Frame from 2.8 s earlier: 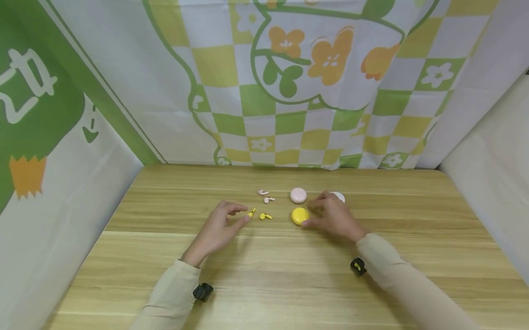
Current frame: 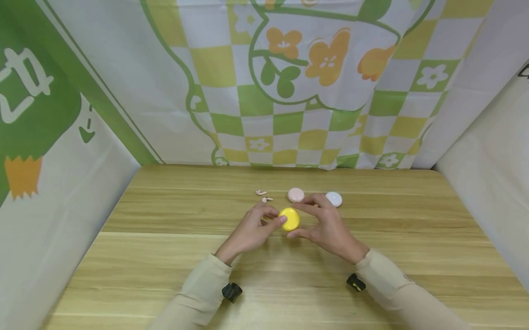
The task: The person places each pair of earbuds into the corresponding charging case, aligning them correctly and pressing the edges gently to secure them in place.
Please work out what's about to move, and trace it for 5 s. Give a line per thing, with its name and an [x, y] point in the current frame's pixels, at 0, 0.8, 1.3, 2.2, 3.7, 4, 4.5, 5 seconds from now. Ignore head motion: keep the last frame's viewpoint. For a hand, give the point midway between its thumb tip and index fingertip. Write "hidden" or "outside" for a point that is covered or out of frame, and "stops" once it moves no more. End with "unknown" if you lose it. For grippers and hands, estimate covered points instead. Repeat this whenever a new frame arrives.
left hand: [278, 218] [278, 214] [280, 214] [282, 210] [249, 204] [245, 208] [245, 212] [239, 214]

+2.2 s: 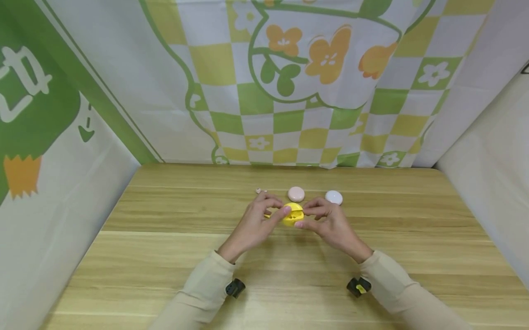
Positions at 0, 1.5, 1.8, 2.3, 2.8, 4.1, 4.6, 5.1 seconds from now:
yellow earbud: hidden hidden [251, 209] [249, 211] [248, 215] [247, 213] [251, 209] [264, 205]
left hand: [282, 209] [249, 203] [246, 207] [245, 211] [239, 213] [244, 214] [248, 211] [260, 208]

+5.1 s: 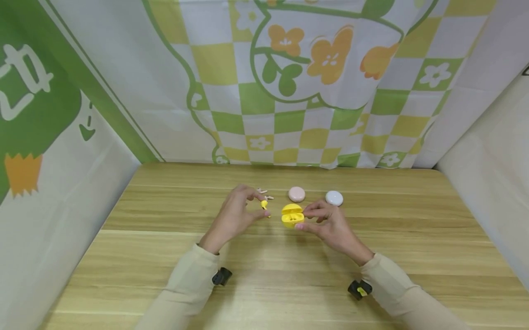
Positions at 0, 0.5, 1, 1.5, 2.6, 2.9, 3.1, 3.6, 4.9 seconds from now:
yellow earbud: [264, 204] [281, 208] [288, 211] [292, 214] hidden hidden hidden hidden hidden
left hand: [261, 208] [276, 211] [283, 214] [286, 217] [282, 211] [271, 204] [266, 204] [259, 209] [254, 211]

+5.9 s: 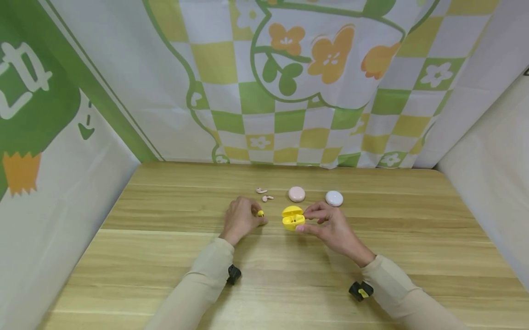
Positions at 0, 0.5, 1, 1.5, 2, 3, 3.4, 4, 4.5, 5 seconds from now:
yellow earbud: [260, 214] [265, 206] [277, 205] [286, 209] [288, 209] hidden hidden hidden hidden hidden
left hand: [258, 214] [262, 209] [273, 208] [282, 211] [283, 210] [277, 202] [279, 207] [281, 210] stops

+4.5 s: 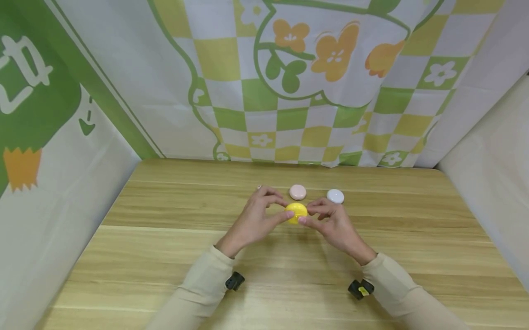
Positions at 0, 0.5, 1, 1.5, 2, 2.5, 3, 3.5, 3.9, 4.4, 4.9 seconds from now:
yellow charging case: [296, 214] [293, 214] [294, 219] [301, 219] [334, 210] [355, 206] [362, 206] stops
left hand: [284, 211] [282, 212] [282, 215] [283, 214] [274, 208] [267, 207] [266, 208] [266, 208] [265, 208] [260, 206] [254, 207]
right hand: [291, 216] [289, 214] [284, 221] [292, 221] [323, 209] [344, 205] [350, 205] [351, 203] [352, 202] [335, 195] [309, 193]

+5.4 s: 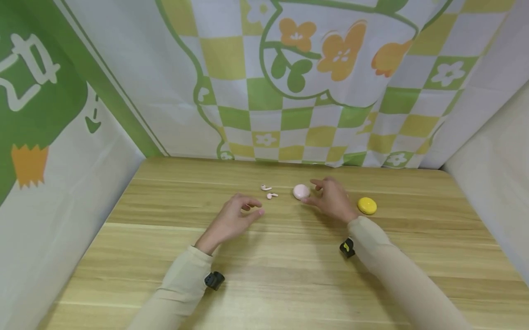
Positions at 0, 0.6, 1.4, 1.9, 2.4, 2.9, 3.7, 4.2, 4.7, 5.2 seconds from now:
pink charging case: [301, 192] [301, 191] [301, 192] [300, 194] [293, 206] [288, 208] [292, 208] [293, 210] [292, 210] [299, 207]
left hand: [256, 208] [259, 210] [261, 211] [267, 209] [277, 207] [278, 210] [280, 209] [283, 207] [281, 203] [269, 195]
right hand: [299, 190] [293, 190] [292, 193] [292, 196] [285, 207] [281, 210] [288, 212] [288, 212] [289, 214] [295, 213]

